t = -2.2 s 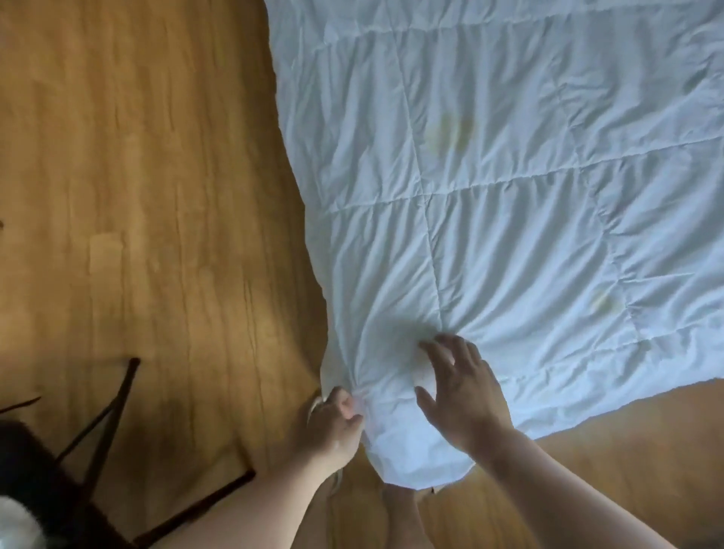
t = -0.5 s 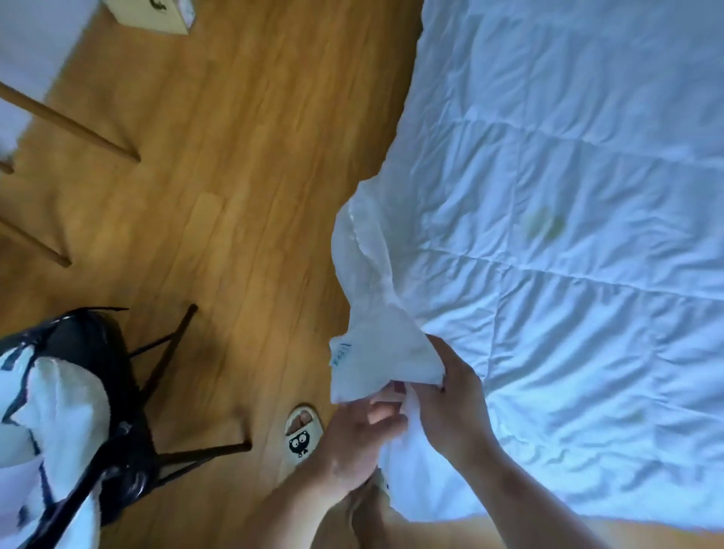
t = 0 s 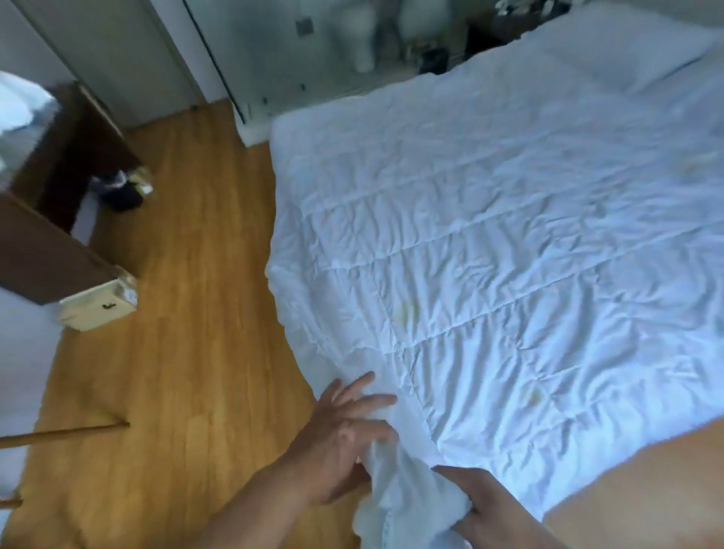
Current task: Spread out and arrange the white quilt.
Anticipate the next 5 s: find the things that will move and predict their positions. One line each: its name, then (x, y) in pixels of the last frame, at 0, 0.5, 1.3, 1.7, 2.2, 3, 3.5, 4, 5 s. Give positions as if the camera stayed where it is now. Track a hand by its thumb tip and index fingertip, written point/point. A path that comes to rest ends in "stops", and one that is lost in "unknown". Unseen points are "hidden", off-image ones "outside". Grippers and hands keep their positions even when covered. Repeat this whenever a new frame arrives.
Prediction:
white quilt: (498, 249) (500, 218) outside outside outside outside outside outside outside
left hand: (376, 455)/(397, 435) (497, 445)/(490, 450) (623, 359)/(655, 366) outside outside outside outside outside outside

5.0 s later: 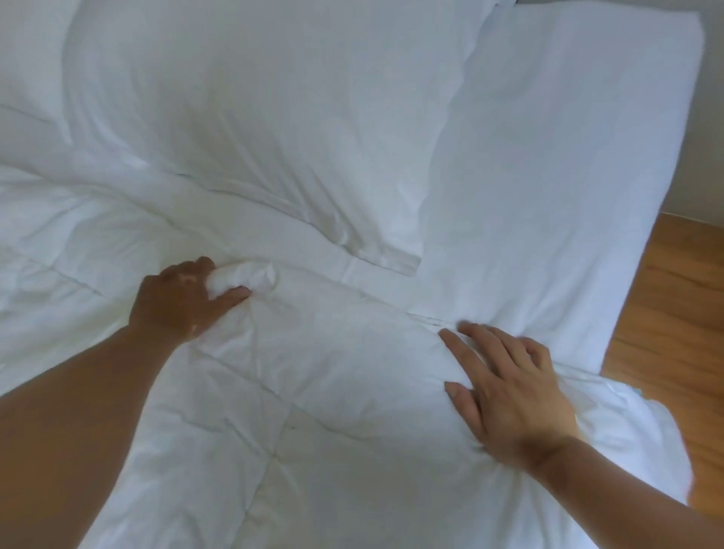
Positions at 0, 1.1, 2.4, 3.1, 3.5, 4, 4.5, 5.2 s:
white quilt: (271, 408) (209, 363) outside outside outside outside outside (378, 531)
left hand: (245, 289)/(211, 281) (217, 248)/(195, 223) outside outside outside outside outside/(446, 518) (531, 487)/(476, 448)
right hand: (456, 383)/(454, 336) (344, 375)/(331, 324) outside outside outside outside (572, 513)/(557, 411) outside/(623, 507)

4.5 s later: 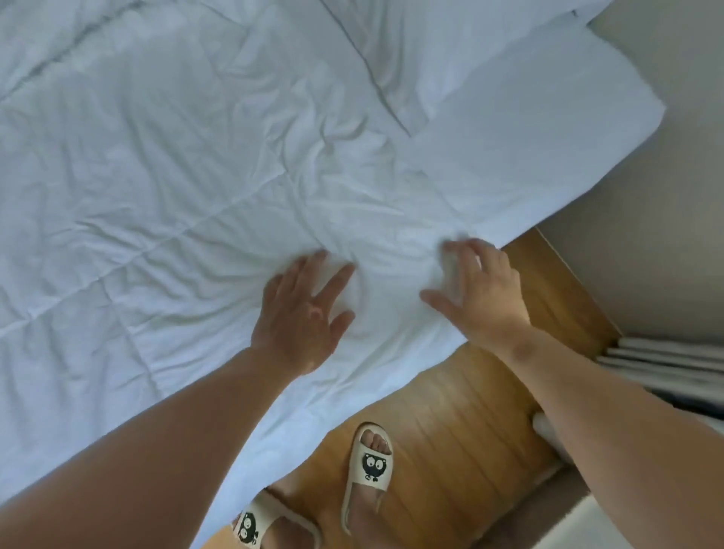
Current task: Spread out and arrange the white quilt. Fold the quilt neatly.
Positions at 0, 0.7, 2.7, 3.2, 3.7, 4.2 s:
white quilt: (192, 215) (311, 228) outside stops
left hand: (352, 310)/(349, 262) (403, 288)/(383, 256) outside unknown
right hand: (423, 294)/(450, 245) (454, 339)/(447, 320) outside unknown

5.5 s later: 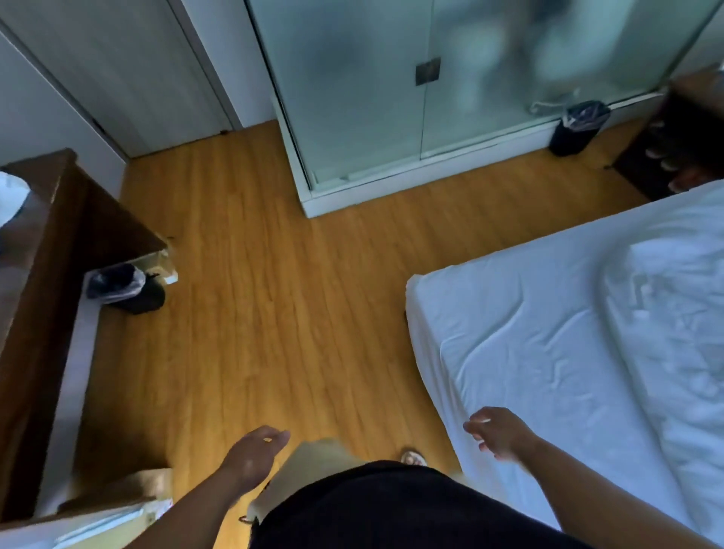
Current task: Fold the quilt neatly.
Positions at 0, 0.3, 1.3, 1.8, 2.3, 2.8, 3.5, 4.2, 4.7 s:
white quilt: (673, 340) (673, 340) (673, 340) (673, 340) (673, 340) (673, 340) (673, 340) outside outside
left hand: (287, 432)/(284, 443) (300, 319)/(295, 323) (408, 113)/(403, 119) (520, 72)/(510, 77) (630, 82)/(622, 79) outside outside outside outside
right hand: (469, 430)/(473, 436) (441, 332)/(448, 334) (488, 153)/(488, 161) (562, 116)/(559, 124) (641, 142)/(636, 155) (687, 157)/(672, 171) (675, 265)/(653, 278) (669, 365)/(657, 373) outside

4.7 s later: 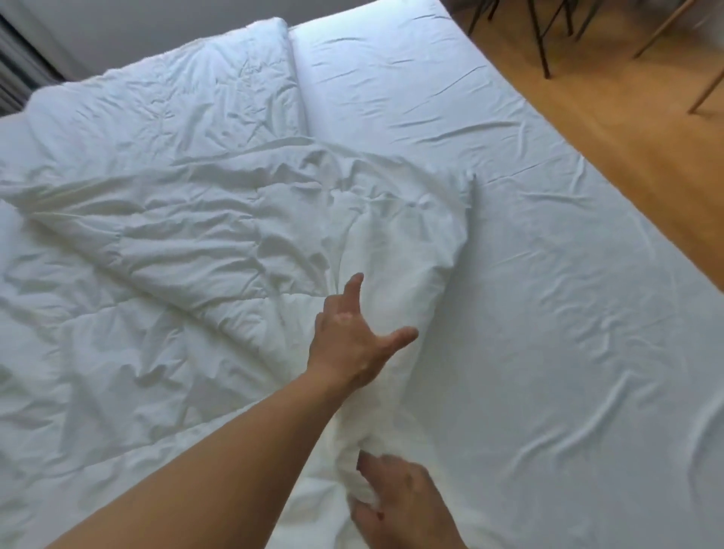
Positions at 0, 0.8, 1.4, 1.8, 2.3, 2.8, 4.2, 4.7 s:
white quilt: (215, 272) (207, 358) (216, 368) (227, 378) (205, 367) (188, 392) (207, 447) (184, 454)
left hand: (413, 327)/(359, 271) (266, 475)/(240, 427) (290, 529)/(285, 460) (266, 522)/(264, 485) outside outside outside outside
right hand: (381, 465)/(383, 433) (324, 420)/(379, 416) outside (323, 469)/(341, 460) outside outside outside outside

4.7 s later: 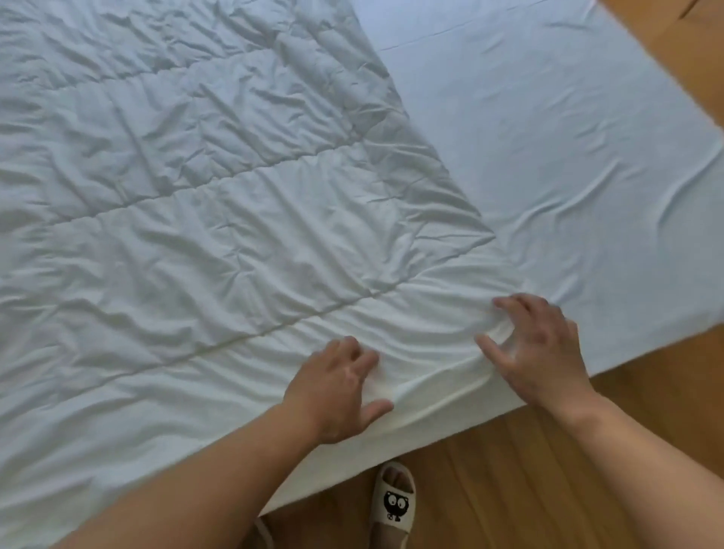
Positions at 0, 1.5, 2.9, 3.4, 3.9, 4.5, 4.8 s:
white quilt: (215, 226) (451, 247) (243, 249) (129, 270) (93, 144) (125, 88) (136, 93)
left hand: (393, 399)/(376, 354) (537, 249)/(515, 224) (73, 461)/(19, 472) outside/(30, 526) (19, 264)/(10, 277) (26, 134)/(18, 163) (38, 135)/(44, 154)
right hand: (478, 336)/(494, 302) (622, 366)/(600, 348) (201, 513)/(184, 452) outside (51, 284)/(55, 247) (92, 183)/(112, 151) (85, 182)/(101, 152)

